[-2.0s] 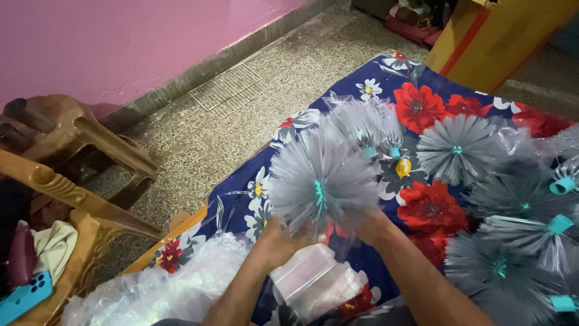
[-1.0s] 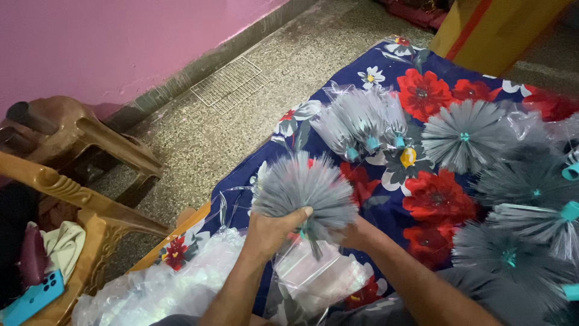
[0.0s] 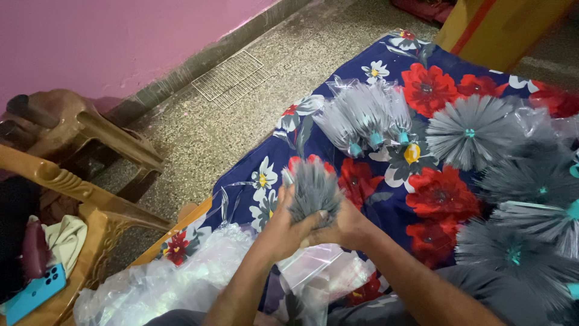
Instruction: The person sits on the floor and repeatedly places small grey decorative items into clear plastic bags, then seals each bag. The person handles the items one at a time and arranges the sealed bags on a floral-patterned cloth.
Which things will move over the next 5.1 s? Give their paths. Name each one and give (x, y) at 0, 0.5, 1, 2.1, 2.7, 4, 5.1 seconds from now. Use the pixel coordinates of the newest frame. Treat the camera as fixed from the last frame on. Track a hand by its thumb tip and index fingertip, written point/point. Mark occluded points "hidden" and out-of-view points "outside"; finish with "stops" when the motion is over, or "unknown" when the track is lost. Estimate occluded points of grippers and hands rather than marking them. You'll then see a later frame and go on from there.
grey bristle brush head with teal base: (313, 195) (323, 199) (327, 200) (342, 187) (331, 198) (317, 210) (342, 203)
left hand: (321, 216)/(307, 177) (346, 225)/(295, 166) (355, 225)/(306, 170) (301, 191)/(275, 173) (348, 254)/(337, 203) (332, 242)/(332, 213) (307, 210)/(300, 183)
right hand: (305, 243)/(298, 195) (313, 227)/(311, 180) (322, 212)/(320, 167) (341, 195)/(343, 159) (330, 212)/(324, 171) (308, 242)/(302, 190) (338, 192)/(341, 181)

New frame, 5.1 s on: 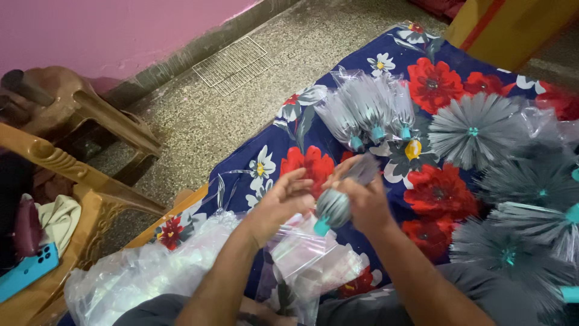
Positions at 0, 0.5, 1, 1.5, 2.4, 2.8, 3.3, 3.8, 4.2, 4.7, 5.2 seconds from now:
grey bristle brush head with teal base: (344, 195) (365, 182) (356, 183) (365, 179) (377, 178) (366, 186) (356, 189) (353, 187) (344, 190) (358, 188) (360, 189)
clear plastic zip bag: hidden (301, 222) (317, 217) (325, 213) (327, 210) (330, 214) (332, 216) (335, 215) (332, 217) (345, 211) (348, 212)
left hand: (308, 200)/(301, 173) (296, 202)/(286, 200) (313, 201)/(307, 202) (311, 197)/(309, 195) (313, 204)/(307, 187) (317, 208)/(315, 191) (314, 201)/(310, 184) (321, 197)/(327, 193) (317, 191)/(325, 189) (344, 232)/(331, 185) (346, 244)/(331, 190)
right hand: (340, 184)/(344, 172) (365, 166)/(373, 156) (352, 171)/(362, 160) (360, 169)/(373, 159) (376, 167)/(393, 154) (358, 174)/(373, 168) (352, 179)/(363, 170) (350, 174)/(354, 165) (342, 178)/(345, 171) (356, 168)/(363, 161) (361, 166)/(367, 158)

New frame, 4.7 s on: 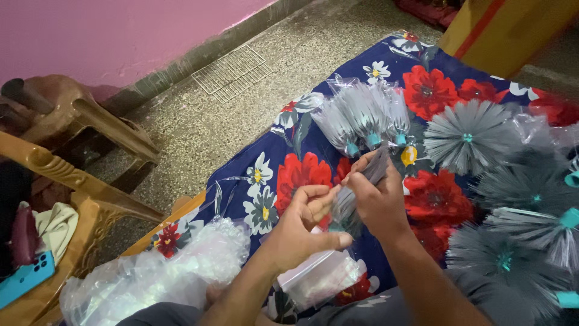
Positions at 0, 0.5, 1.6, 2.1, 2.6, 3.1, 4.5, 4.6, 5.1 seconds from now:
grey bristle brush head with teal base: (355, 195) (357, 196) (343, 200) (334, 201) (350, 198) (346, 197) (321, 195) (320, 194) (305, 200)
clear plastic zip bag: (342, 217) (345, 218) (334, 220) (325, 222) (339, 215) (335, 216) (324, 220) (326, 226) (310, 216)
left hand: (342, 238)/(329, 192) (343, 250)/(328, 196) (341, 245)/(332, 202) (342, 244)/(328, 194) (339, 242)/(330, 194) (349, 239)/(328, 192) (330, 226)/(322, 183) (329, 226)/(321, 183) (324, 211)/(320, 180)
right hand: (352, 175)/(359, 168) (358, 172)/(363, 165) (341, 182)/(347, 174) (330, 187)/(333, 178) (354, 171)/(359, 168) (343, 179)/(352, 169) (314, 208)/(318, 173) (321, 200)/(321, 171) (314, 196)/(310, 191)

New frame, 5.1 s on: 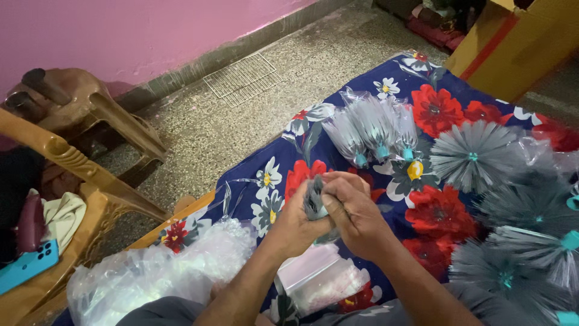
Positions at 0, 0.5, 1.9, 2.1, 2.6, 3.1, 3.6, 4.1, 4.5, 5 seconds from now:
grey bristle brush head with teal base: (318, 204) (314, 207) (316, 226) (311, 219) (310, 214) (321, 218) (349, 201) (340, 206) (334, 207) (332, 220)
clear plastic zip bag: (322, 219) (318, 218) (316, 226) (311, 221) (310, 217) (321, 218) (350, 201) (342, 204) (337, 204) (332, 219)
left hand: (336, 216)/(333, 185) (326, 203)/(328, 190) (307, 200)/(311, 204) (301, 194)/(304, 194) (299, 192)/(300, 190) (310, 190)/(306, 176) (334, 221)/(331, 209) (337, 215)/(340, 209) (325, 201)/(327, 203) (343, 222)/(336, 199)
right hand: (328, 200)/(325, 195) (327, 203)/(319, 197) (337, 194)/(328, 199) (335, 203)/(328, 189) (318, 240)/(314, 192) (318, 228)/(316, 196) (369, 171)/(359, 175) (365, 179)/(342, 182) (359, 185)/(341, 177) (336, 197)/(332, 185)

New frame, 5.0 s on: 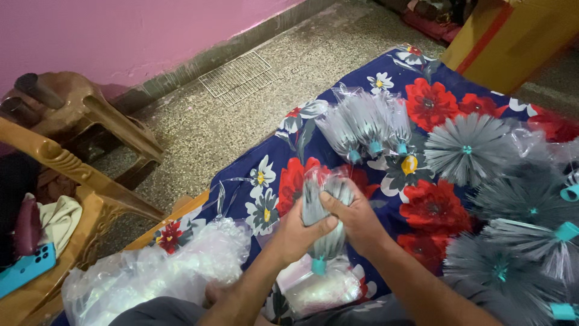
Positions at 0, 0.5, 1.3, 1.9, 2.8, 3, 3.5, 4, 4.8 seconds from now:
grey bristle brush head with teal base: (324, 219) (287, 192) (303, 204) (310, 209) (292, 197) (292, 194) (296, 194) (294, 197) (288, 205)
clear plastic zip bag: (324, 217) (286, 189) (303, 200) (310, 207) (292, 197) (292, 194) (296, 192) (294, 197) (288, 203)
left hand: (334, 221)/(327, 198) (291, 185)/(292, 174) (308, 195)/(311, 185) (310, 214)/(298, 168) (275, 180)/(279, 186) (274, 180)/(278, 187) (275, 179)/(277, 183) (257, 184)/(264, 179) (264, 191)/(258, 190)
right hand: (327, 195)/(323, 183) (307, 230)/(303, 208) (314, 222)/(309, 196) (310, 232)/(311, 196) (328, 213)/(327, 199) (329, 212)/(329, 195) (332, 211)/(328, 197) (342, 205)/(335, 190) (331, 221)/(325, 205)

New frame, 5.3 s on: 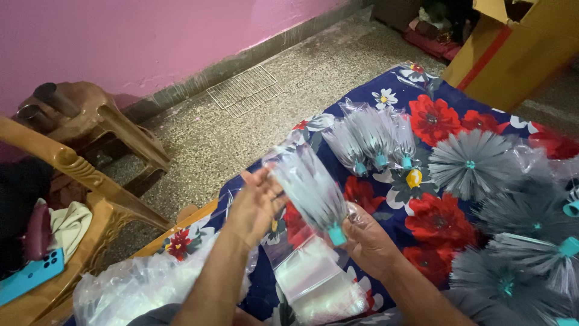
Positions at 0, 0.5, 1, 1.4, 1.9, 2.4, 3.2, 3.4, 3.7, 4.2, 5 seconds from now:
grey bristle brush head with teal base: (312, 192) (305, 197) (317, 211) (324, 226) (328, 235) (319, 246) (312, 207) (309, 213) (311, 214) (295, 198) (336, 232)
clear plastic zip bag: (312, 192) (305, 195) (319, 207) (327, 222) (332, 233) (323, 246) (314, 207) (311, 213) (312, 214) (297, 198) (331, 230)
left hand: (254, 172)/(276, 167) (320, 213)/(315, 188) (327, 236)/(322, 201) (322, 255)/(322, 210) (316, 258)/(325, 220) (323, 258)/(329, 230) (287, 190)/(296, 183) (298, 193)/(296, 181) (308, 199)/(299, 181) (279, 187)/(280, 181) (310, 212)/(279, 181)
right hand: (344, 220)/(333, 204) (342, 218)/(332, 197) (338, 214)/(348, 177) (358, 210)/(344, 204) (351, 269)/(329, 250) (323, 269)/(323, 264) (355, 200)/(323, 200) (348, 208)/(319, 205) (348, 206)/(318, 205) (339, 221)/(331, 209) (353, 226)/(352, 225)

